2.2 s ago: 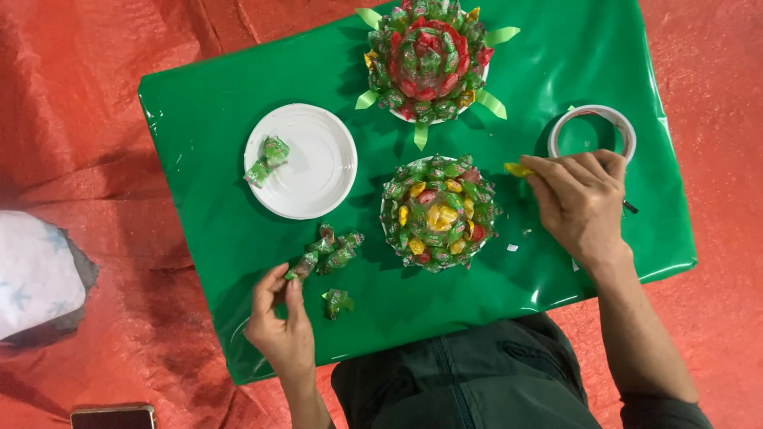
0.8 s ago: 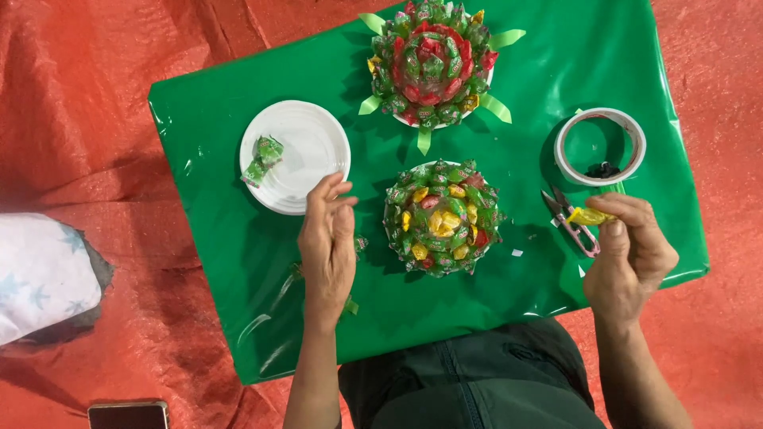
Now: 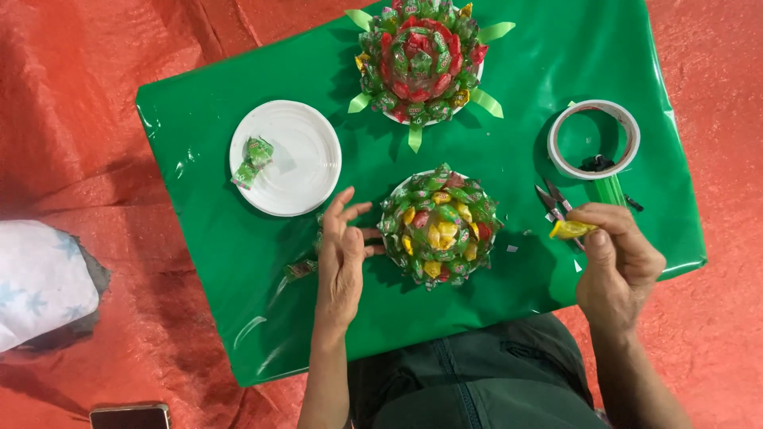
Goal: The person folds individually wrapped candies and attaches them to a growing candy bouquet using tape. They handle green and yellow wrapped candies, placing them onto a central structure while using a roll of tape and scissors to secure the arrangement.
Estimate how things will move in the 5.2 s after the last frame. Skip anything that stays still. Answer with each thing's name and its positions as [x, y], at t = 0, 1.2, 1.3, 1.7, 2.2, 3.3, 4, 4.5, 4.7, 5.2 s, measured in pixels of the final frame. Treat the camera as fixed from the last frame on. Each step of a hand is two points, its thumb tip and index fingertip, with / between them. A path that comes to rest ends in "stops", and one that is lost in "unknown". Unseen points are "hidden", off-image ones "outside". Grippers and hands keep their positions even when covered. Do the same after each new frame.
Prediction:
yellow wrapped candy: [570, 229] [476, 316] [474, 316] [470, 319] [464, 303] [467, 308] [480, 296] [469, 303] [461, 306] [462, 322]
left hand: [350, 230]/[349, 190] [474, 321]/[472, 308] [471, 320]/[470, 316] [467, 318]/[460, 334] [458, 308]/[461, 314] [465, 313]/[467, 317] [432, 294]/[441, 272] [451, 305]/[450, 304] [447, 307]/[447, 306] [447, 322]/[449, 313]
right hand: [597, 229]/[575, 218] [496, 319]/[500, 320] [492, 316]/[495, 318] [490, 306]/[499, 318] [484, 299]/[484, 299] [483, 306]/[495, 312] [487, 305]/[466, 289] [476, 308]/[455, 298] [468, 315]/[456, 294] [465, 329]/[458, 310]

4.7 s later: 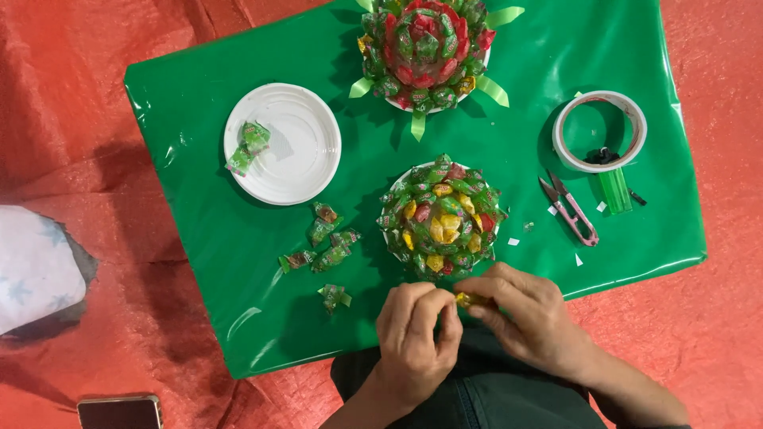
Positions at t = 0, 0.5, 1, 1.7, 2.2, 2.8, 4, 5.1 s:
yellow wrapped candy: [464, 299] [463, 315] [469, 338] [462, 330] [460, 349] [465, 343] [473, 331] [304, 262]
left hand: [450, 299]/[450, 299] [449, 316]/[451, 306] [453, 329]/[451, 333] [445, 328]/[443, 342] [445, 336]/[443, 341] [446, 340]/[448, 337] [463, 341]/[460, 326] [297, 270]/[292, 257]
right hand: [470, 309]/[459, 287] [467, 322]/[460, 303] [465, 363]/[496, 345] [471, 335]/[485, 332] [476, 359]/[480, 357] [488, 372]/[482, 340] [476, 346]/[475, 329] [554, 217]/[567, 197]

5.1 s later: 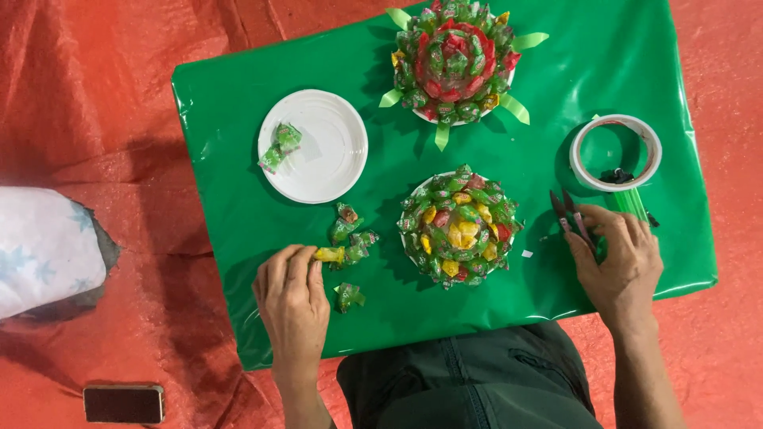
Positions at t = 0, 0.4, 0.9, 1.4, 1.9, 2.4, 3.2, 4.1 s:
yellow wrapped candy: [329, 254] [330, 228] stops
pink thread snips: [573, 220] [589, 227] [584, 203] [565, 159] [537, 162] [555, 107] [531, 137] [554, 174]
green wrapped candy: [348, 296] [348, 296] [352, 272] [339, 267] [337, 264] stops
left hand: [319, 263]/[315, 251] [349, 324]/[324, 293] [357, 284]/[341, 269] [331, 280]/[322, 263] [335, 279]/[324, 262] [335, 276]/[326, 262] [337, 276]/[328, 261] [333, 268]/[321, 254]
right hand: [568, 230]/[581, 212] [589, 232]/[591, 226] [548, 212]/[563, 204] [540, 145]/[537, 120] [530, 155]/[529, 121] [528, 107]/[531, 96] [537, 133]/[527, 112] [544, 163]/[534, 146]

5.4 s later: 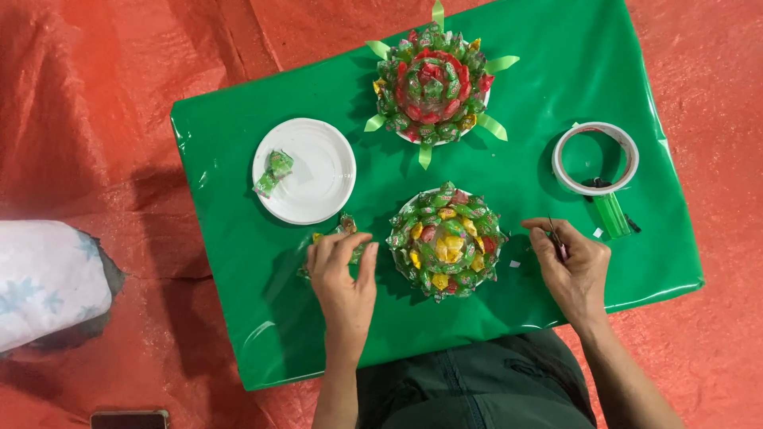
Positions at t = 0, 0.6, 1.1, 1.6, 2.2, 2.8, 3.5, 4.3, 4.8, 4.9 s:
green candy bouquet with yellow center: [446, 242] [446, 242] [446, 242] [446, 242] [446, 242] [446, 242] [446, 242] [458, 219] stops
pink thread snips: [558, 242] [551, 239] [548, 239] [555, 240] [553, 241] [550, 241] [576, 250] [573, 232] [595, 240] [593, 242]
left hand: [374, 242]/[370, 236] [382, 231]/[383, 242] [383, 229]/[385, 238] [387, 239]/[386, 241] [386, 241]/[386, 240] [386, 240]/[387, 244] [366, 288]/[359, 258] [386, 272]/[377, 232] [270, 271]/[272, 253] [256, 250]/[254, 235]
right hand: [538, 229]/[526, 226] [532, 226]/[520, 224] [531, 227]/[519, 223] [535, 227]/[524, 221] [534, 227]/[523, 221] [531, 226]/[520, 222] [555, 243]/[541, 254] [554, 225]/[542, 236] [578, 230]/[550, 228] [576, 231]/[553, 226]

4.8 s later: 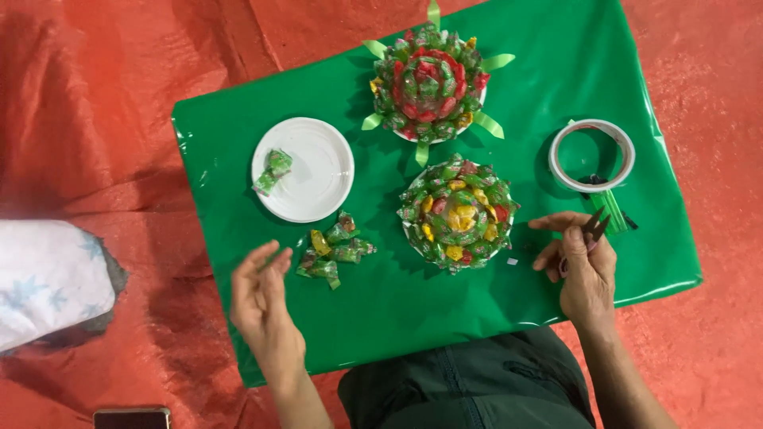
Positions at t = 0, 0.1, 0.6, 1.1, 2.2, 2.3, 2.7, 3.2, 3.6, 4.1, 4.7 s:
white plastic plate: [303, 169] [303, 169] [303, 169] [305, 164] [314, 175] [316, 179] [312, 185] [312, 185] [310, 182] [312, 197] [315, 196]
pink thread snips: [590, 236] [589, 237] [579, 237] [577, 239] stops
green wrapped candy: [278, 162] [278, 162] [278, 162] [281, 159] [290, 171] [286, 166] [303, 227] hidden hidden hidden hidden
green wrapped candy: [265, 181] [265, 181] [265, 181] [265, 181] [265, 181] [265, 181] [265, 181] [265, 181] [279, 188] [265, 199] hidden
left hand: [268, 267]/[271, 249] [256, 246]/[253, 231] [256, 188]/[238, 167] [282, 170]/[275, 148] [294, 183]/[287, 160] [292, 181]/[285, 157] [317, 233]/[302, 222] [331, 257]/[327, 249] [278, 196]/[275, 189] [279, 209]/[269, 191] [305, 248]/[299, 239]
right hand: [574, 225]/[546, 224] [571, 227]/[549, 222] [564, 224]/[543, 222] [562, 226]/[540, 223] [558, 227]/[537, 226] [558, 229]/[536, 226] [558, 229]/[536, 230] stops

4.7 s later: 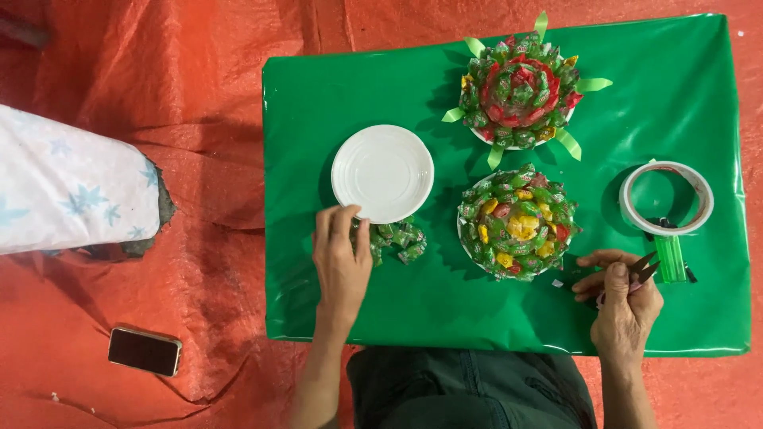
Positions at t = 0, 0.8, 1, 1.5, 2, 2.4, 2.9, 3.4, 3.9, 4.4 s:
white plastic plate: [383, 174] [372, 126] stops
pink thread snips: [637, 276] [641, 279] [640, 278] [643, 278] [641, 279] [642, 276] [645, 275] [650, 271] [621, 146] [599, 130]
left hand: [365, 220]/[362, 210] [380, 211]/[371, 192] [413, 267]/[382, 209] [398, 241]/[370, 194] [365, 228]/[346, 201] [459, 184]/[454, 181] [480, 164]/[476, 164] [482, 161]/[476, 163] stops
right hand: [620, 261]/[592, 259] [626, 261]/[596, 259] [624, 262]/[596, 259] [629, 263]/[593, 263] [627, 264]/[598, 260] [627, 259]/[597, 257] [629, 260]/[598, 257] [631, 258]/[596, 256] [585, 147]/[589, 142] [561, 144]/[562, 147]

